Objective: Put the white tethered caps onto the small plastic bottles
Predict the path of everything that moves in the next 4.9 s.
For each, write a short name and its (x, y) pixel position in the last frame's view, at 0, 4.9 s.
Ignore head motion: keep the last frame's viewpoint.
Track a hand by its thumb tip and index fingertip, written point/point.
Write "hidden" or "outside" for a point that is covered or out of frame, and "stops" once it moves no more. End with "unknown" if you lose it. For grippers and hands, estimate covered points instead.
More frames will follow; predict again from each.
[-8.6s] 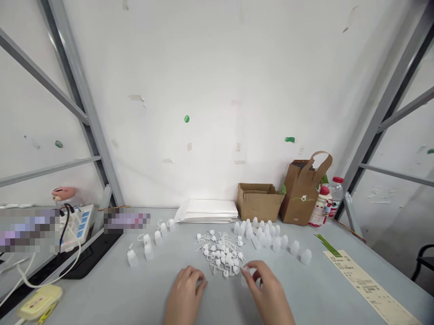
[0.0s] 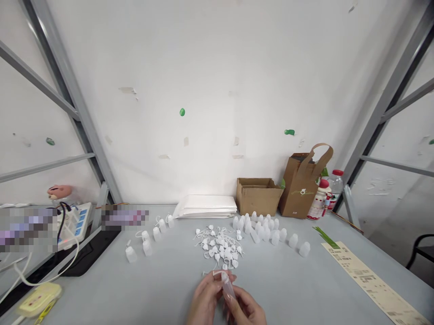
small translucent plastic bottle: (228, 288) (237, 291)
white tethered cap: (224, 275) (196, 270)
left hand: (223, 282)/(228, 276) (205, 269)/(203, 268)

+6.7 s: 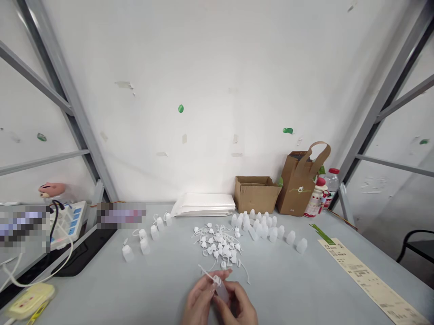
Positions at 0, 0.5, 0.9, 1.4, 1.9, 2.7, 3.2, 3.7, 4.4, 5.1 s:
white tethered cap: (217, 281) (216, 280) (217, 281) (216, 285) (223, 275) (216, 279) (216, 279) (217, 282) (218, 286) (223, 279)
left hand: (216, 282)/(222, 273) (216, 283)/(221, 274) (213, 279)/(219, 269) (212, 281)/(217, 263) (217, 281)/(222, 271) (216, 283)/(221, 279) (213, 285)/(221, 278) (214, 279)/(222, 278) (218, 281)/(218, 271) (218, 279)/(226, 278)

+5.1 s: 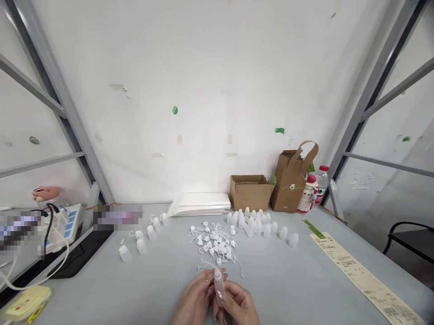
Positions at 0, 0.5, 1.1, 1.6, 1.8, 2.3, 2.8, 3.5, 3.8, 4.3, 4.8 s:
small translucent plastic bottle: (219, 285) (214, 285) (215, 283) (218, 286) (218, 286) (217, 287) (218, 285) (217, 285) (219, 280) (226, 273) (232, 268)
white tethered cap: (217, 274) (209, 271) (214, 272) (216, 276) (215, 277) (214, 277) (216, 273) (216, 273) (218, 269) (210, 263) hidden
left hand: (212, 273)/(220, 272) (215, 277)/(217, 264) (217, 281)/(219, 266) (220, 279)/(223, 269) (219, 278)/(223, 272) (214, 280)/(222, 271) (214, 276)/(222, 269) (213, 272)/(218, 264) (210, 271)/(218, 267) (208, 260)/(212, 262) (212, 255)/(213, 249)
right hand: (220, 292)/(211, 295) (213, 294)/(207, 283) (212, 290)/(211, 287) (211, 288)/(216, 290) (211, 289)/(216, 294) (210, 290)/(216, 297) (211, 289)/(218, 296) (212, 291)/(218, 297) (214, 289)/(215, 290) (223, 280)/(221, 279) (230, 275)/(226, 275)

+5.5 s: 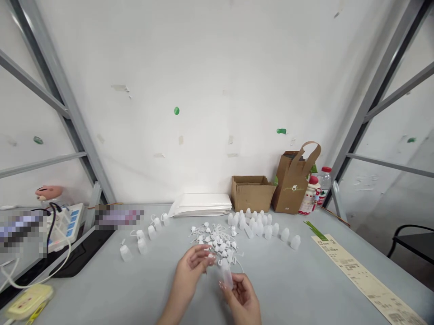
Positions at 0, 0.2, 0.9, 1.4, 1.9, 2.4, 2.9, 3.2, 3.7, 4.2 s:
small translucent plastic bottle: (227, 275) (221, 278) (219, 282) (218, 283) (218, 283) (217, 281) (216, 283) (217, 284) (214, 286) (216, 283)
white tethered cap: (211, 256) (211, 267) (211, 268) (211, 270) (211, 271) (210, 272) stops
left hand: (213, 254)/(210, 247) (213, 269)/(210, 260) (213, 262)/(209, 254) (210, 263)/(208, 258) (210, 264)/(210, 259) (210, 265)/(212, 264) (210, 268)/(212, 270) (211, 266)/(211, 279) (209, 268)/(213, 271) (207, 267)/(212, 267)
right hand: (224, 281)/(227, 280) (217, 285)/(221, 285) (218, 287)/(220, 290) (214, 288)/(217, 290) (224, 281)/(212, 292) (217, 286)/(213, 280) (214, 290)/(212, 281) (214, 290)/(215, 282) (219, 285)/(207, 298) (218, 286)/(214, 293)

